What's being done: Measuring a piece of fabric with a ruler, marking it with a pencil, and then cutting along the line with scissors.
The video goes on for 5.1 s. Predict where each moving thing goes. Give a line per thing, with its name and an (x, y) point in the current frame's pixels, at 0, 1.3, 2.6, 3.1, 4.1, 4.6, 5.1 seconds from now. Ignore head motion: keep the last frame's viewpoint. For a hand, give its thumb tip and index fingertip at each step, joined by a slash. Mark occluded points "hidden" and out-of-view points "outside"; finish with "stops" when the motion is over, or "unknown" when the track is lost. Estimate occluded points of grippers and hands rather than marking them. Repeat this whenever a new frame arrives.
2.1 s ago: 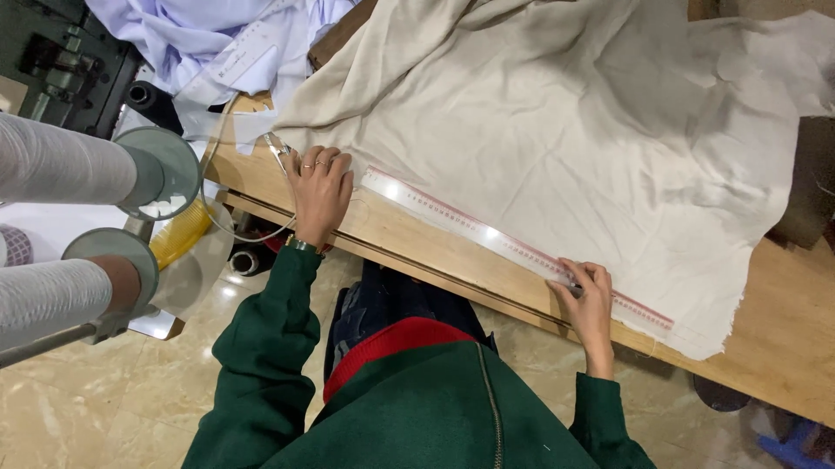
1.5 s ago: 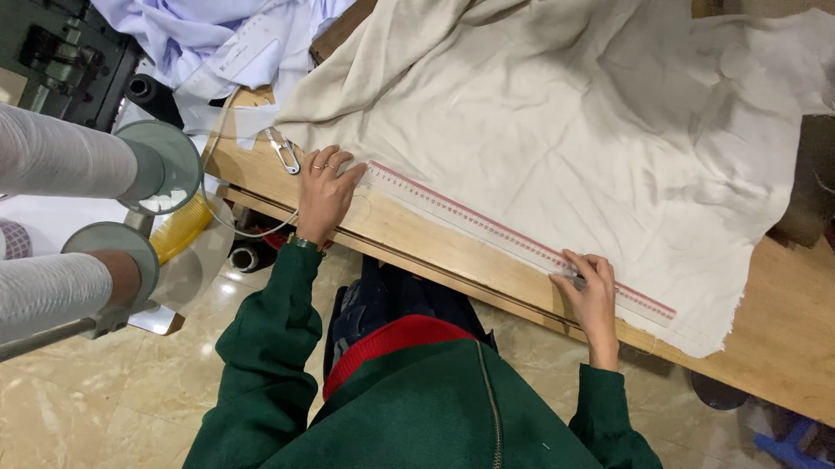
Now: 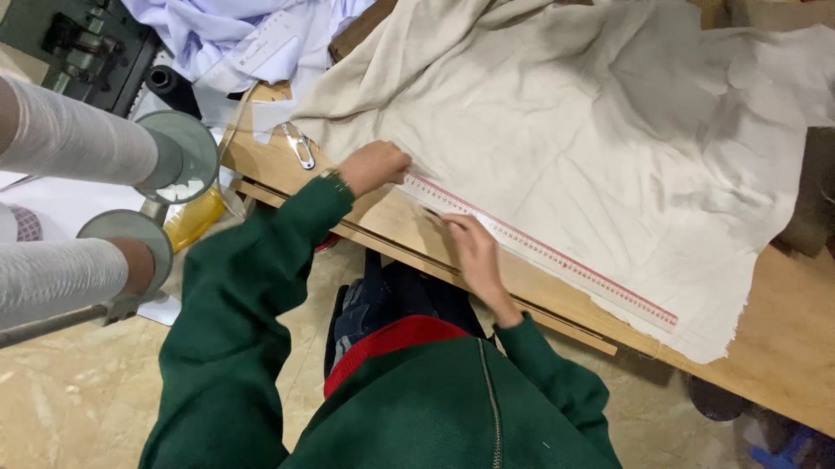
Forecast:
clear ruler with red markings: (531, 249) (533, 252) (533, 250) (525, 246) (522, 250) (529, 243) (523, 231)
dark pencil: (440, 218) (403, 203) (512, 232) (613, 278) (618, 275) (626, 280) hidden
left hand: (402, 180)/(400, 171) (401, 187)/(406, 158) (405, 189)/(404, 168) (389, 170)/(389, 163) (385, 169)/(386, 158) (384, 167)/(384, 156) (370, 164)/(376, 149)
right hand: (454, 225)/(442, 219) (399, 218)/(398, 214) (520, 240)/(510, 231) (559, 286)/(559, 252) (559, 285)/(567, 261) (574, 290)/(576, 259) (576, 283)/(580, 253)

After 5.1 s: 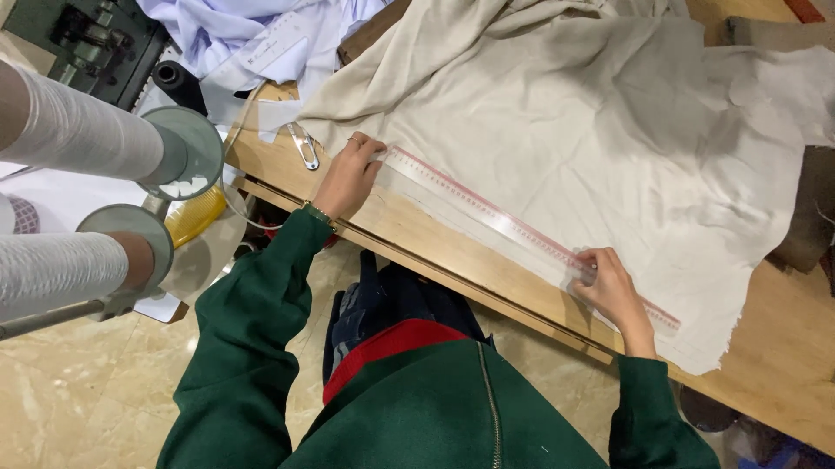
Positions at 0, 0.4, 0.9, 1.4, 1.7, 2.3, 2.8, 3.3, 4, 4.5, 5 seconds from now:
dark pencil: hidden hidden hidden (621, 275) (620, 275) (572, 244) (416, 198) (406, 191) (413, 194) (404, 190) (405, 192)
left hand: (376, 164)/(383, 150) (380, 163)/(385, 153) (378, 166)/(389, 156) (377, 165)/(388, 157) (374, 166)/(388, 157) (377, 169)/(388, 161) (406, 168)/(394, 155) (412, 177)/(396, 150) stops
right hand: (577, 289)/(582, 260) (572, 286)/(577, 258) (570, 285)/(573, 256) (568, 284)/(574, 254) (569, 284)/(574, 254) (575, 250)/(569, 240) (425, 209)/(418, 201) (407, 205)/(403, 196) (417, 214)/(410, 209) (408, 207)/(401, 201) (406, 208)/(400, 204)

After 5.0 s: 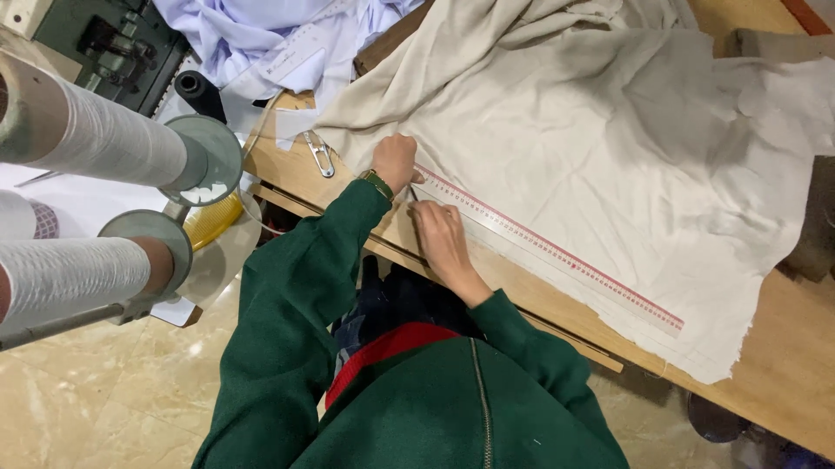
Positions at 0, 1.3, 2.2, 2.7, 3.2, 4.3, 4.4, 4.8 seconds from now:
clear ruler with red markings: (539, 249) (586, 239) (643, 191) stops
dark pencil: (415, 197) hidden hidden (502, 207) (453, 243) (397, 238) (355, 215) hidden
left hand: (420, 184)/(406, 156) (335, 244)/(334, 242) (215, 168)/(237, 173) (330, 215)/(322, 211) (389, 221)/(389, 228) (360, 230)/(372, 236) (316, 234)/(336, 221) (298, 298)/(307, 287)
right hand: (416, 212)/(410, 208) (625, 247)/(624, 243) (626, 196)/(627, 192) (530, 201)/(503, 178) (451, 242)/(446, 242) (395, 234)/(392, 241) (345, 215)/(339, 215) (215, 194)/(200, 158)

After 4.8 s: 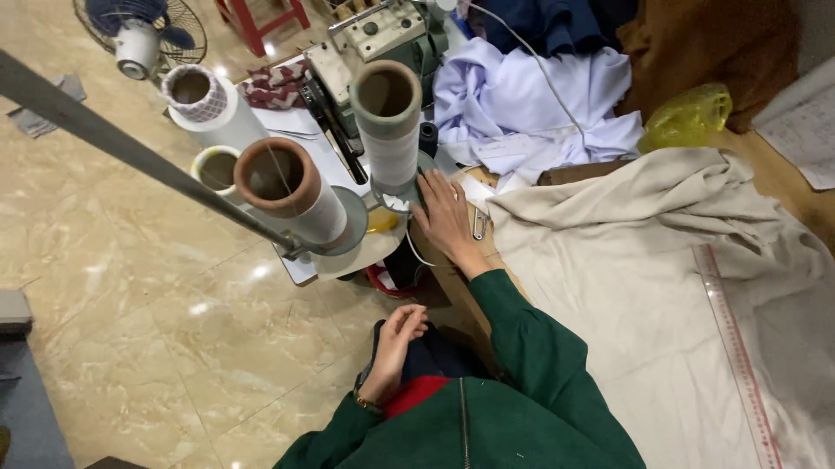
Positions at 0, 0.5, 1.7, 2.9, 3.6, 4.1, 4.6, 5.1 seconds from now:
clear ruler with red markings: (738, 371) (738, 371) outside outside stops
cream fabric piece: (678, 306) (678, 306) (678, 306) (684, 327) (668, 322) (639, 307) (674, 323) (688, 328)
left hand: (418, 312)/(424, 308) (472, 328)/(477, 329) (633, 434)/(635, 398) (640, 436)/(633, 394) (637, 435)/(630, 395) (641, 439)/(635, 398) (637, 434)/(642, 400) (632, 428)/(638, 397)
right hand: (410, 203)/(418, 176) (483, 254)/(495, 228) outside outside (794, 318)/(787, 310) (769, 260)/(774, 254) (792, 346)/(828, 330) outside

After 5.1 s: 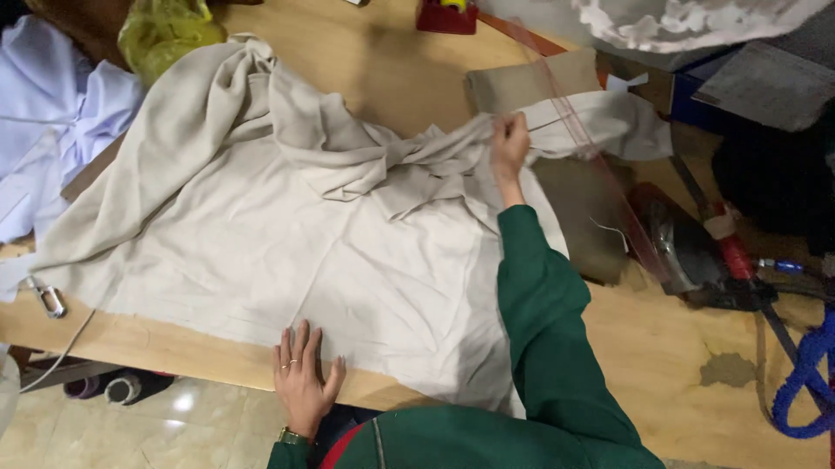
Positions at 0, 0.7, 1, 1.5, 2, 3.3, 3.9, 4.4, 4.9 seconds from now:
cream fabric piece: (333, 228) (336, 231) (328, 231) (328, 229) (328, 229) (330, 234) (383, 218) stops
large tailor's scissors: hidden hidden hidden hidden (536, 178) (545, 83) (602, 294) outside (570, 446)
olive-brown pressing pad: (587, 219) (587, 219) (587, 219) (574, 219) (564, 232) stops
left hand: (339, 357)/(319, 330) (338, 358)/(320, 332) (338, 359)/(319, 332) (336, 356)/(319, 331) (336, 357)/(318, 330) (338, 359)/(319, 333) (344, 367)/(315, 339) outside (583, 437)/(597, 437)
right hand: (501, 118)/(503, 126) (487, 156)/(514, 133) (500, 141)/(515, 115) (521, 145)/(532, 142) (543, 176)/(545, 177) (495, 56)/(498, 9) (576, 277)/(590, 229) outside/(454, 446) outside/(597, 441)

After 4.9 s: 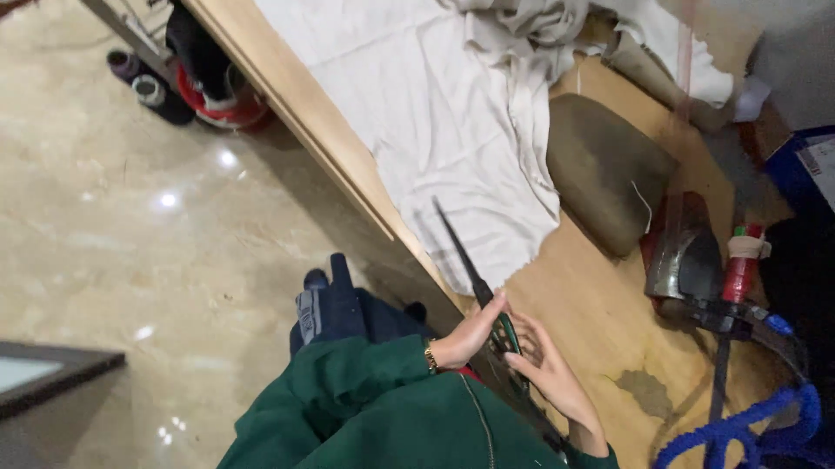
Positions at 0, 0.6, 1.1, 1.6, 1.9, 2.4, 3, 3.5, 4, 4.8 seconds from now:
cream fabric piece: (450, 111) (450, 111) (469, 153) (468, 151) (465, 152) (461, 148) (455, 136) (449, 131) (448, 119) (440, 101)
large tailor's scissors: (485, 297) (564, 378) (525, 356) (529, 348) (530, 350) (504, 316) (486, 293) (478, 285) (458, 256) (435, 228)
left hand: (502, 293)/(511, 312) (467, 305)/(465, 294) (467, 285)/(463, 300) (475, 291)/(467, 304) (475, 290)/(467, 302) (474, 297)/(469, 301) (472, 302)/(470, 301) (469, 300)/(466, 300) (465, 304)/(461, 304) (454, 310)/(450, 311)
right hand: (507, 352)/(510, 312) (588, 393)/(555, 399) (546, 377)/(524, 356) (543, 363)/(522, 340) (538, 364)/(525, 341) (514, 338)/(500, 318) (495, 312)/(482, 302) (484, 298)/(479, 284) (466, 268)/(457, 266) (439, 237)/(437, 240)

